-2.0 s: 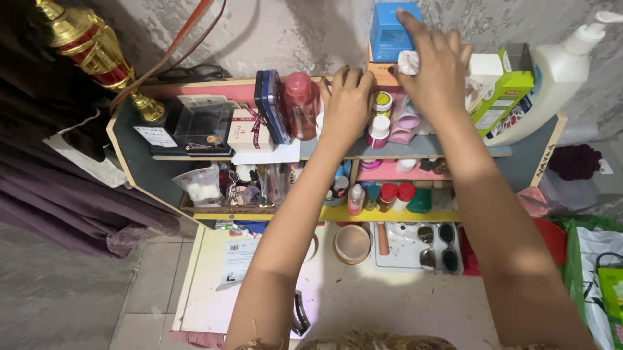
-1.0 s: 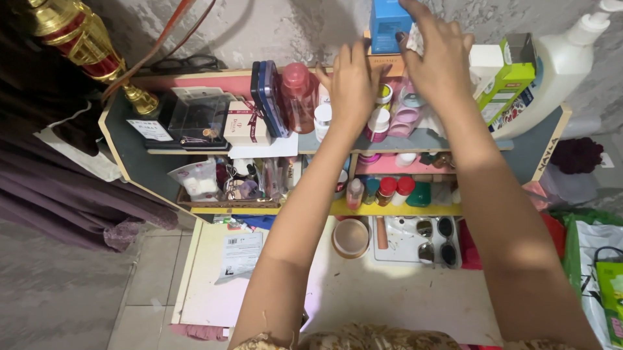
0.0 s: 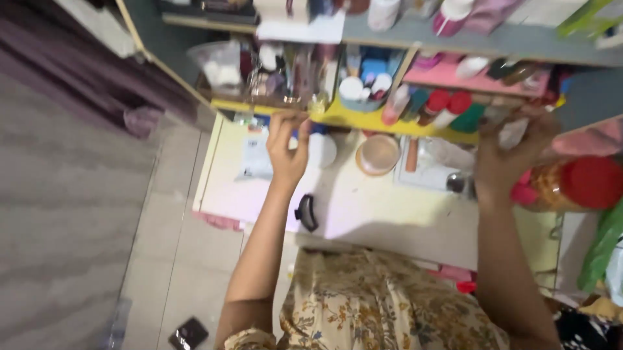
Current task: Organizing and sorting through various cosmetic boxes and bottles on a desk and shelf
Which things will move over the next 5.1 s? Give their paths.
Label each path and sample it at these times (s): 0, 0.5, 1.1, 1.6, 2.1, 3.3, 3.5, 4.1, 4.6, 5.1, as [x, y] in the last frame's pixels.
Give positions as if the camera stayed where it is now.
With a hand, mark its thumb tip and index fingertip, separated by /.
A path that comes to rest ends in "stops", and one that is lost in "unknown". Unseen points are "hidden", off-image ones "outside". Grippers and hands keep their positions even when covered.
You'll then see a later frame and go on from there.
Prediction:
crumpled white wipe: [512, 132] [390, 206] [397, 217] [351, 196] [305, 189] [341, 194] [243, 196] [172, 223] [173, 212] [289, 188]
black hair claw clip: [307, 212] [305, 214] [283, 213] [226, 232] [230, 254] [180, 272] [170, 269] [147, 280] [152, 262] [182, 211]
left hand: [305, 122]/[306, 122] [300, 226]/[287, 217] [293, 224]/[274, 204] [236, 245]/[220, 224] [238, 263]/[222, 244] [192, 279]/[174, 267] [183, 277]/[164, 263] [158, 287]/[142, 274] [164, 270]/[148, 255] [201, 220]/[181, 205]
right hand: [496, 124]/[523, 115] [405, 213]/[406, 196] [376, 229]/[393, 208] [359, 202]/[358, 186] [308, 206]/[301, 185] [334, 205]/[335, 193] [237, 214]/[245, 204] [173, 212]/[169, 202] [174, 209]/[167, 210] [277, 196]/[275, 181]

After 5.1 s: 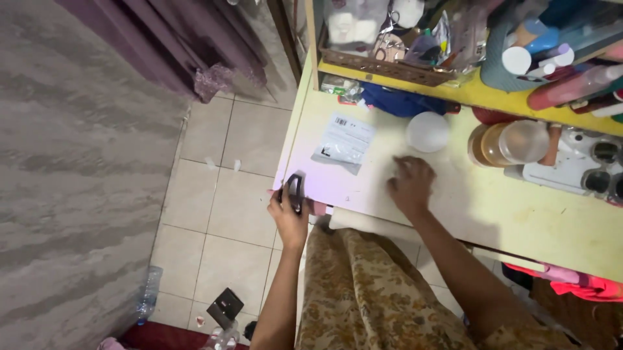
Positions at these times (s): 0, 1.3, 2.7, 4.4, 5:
crumpled white wipe: [401, 170] [429, 186] [429, 186] [429, 186] [393, 180]
black hair claw clip: [294, 192] [313, 174] stops
plastic cosmetic packet with barcode: [344, 142] [525, 141] outside hidden hidden
left hand: [306, 203]/[285, 185] [558, 153]/[573, 139] outside [361, 163]/[352, 142] [358, 167]/[359, 148]
right hand: [390, 179]/[391, 162] [606, 172]/outside outside [578, 147]/[535, 137] [405, 189]/[396, 183]

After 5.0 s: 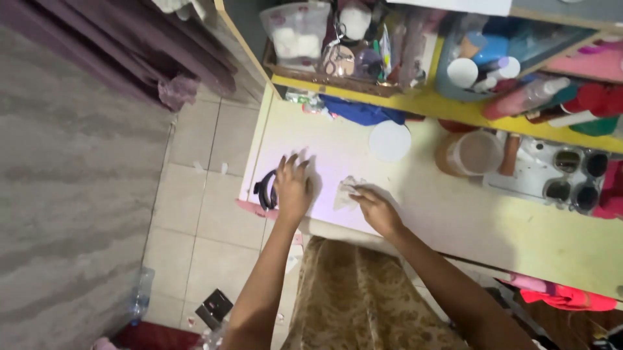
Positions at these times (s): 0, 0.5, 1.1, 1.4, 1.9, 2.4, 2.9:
crumpled white wipe: [348, 192] [349, 155] [323, 133] [308, 105] [284, 128] [267, 123] [269, 105]
small white tube: hidden hidden [245, 149] [243, 154] [238, 159] [227, 162] [211, 189]
left hand: [308, 181]/[308, 162] [307, 118]/[307, 109] [260, 151]/[247, 140] [258, 158]/[244, 149] [252, 163]/[240, 151] [241, 164]/[227, 156] [224, 188]/[210, 182]
right hand: [359, 201]/[350, 195] [360, 172]/[354, 160] [325, 144]/[320, 137] [314, 112]/[314, 96] [296, 133]/[287, 124] [277, 135]/[269, 125] [275, 116]/[267, 103]

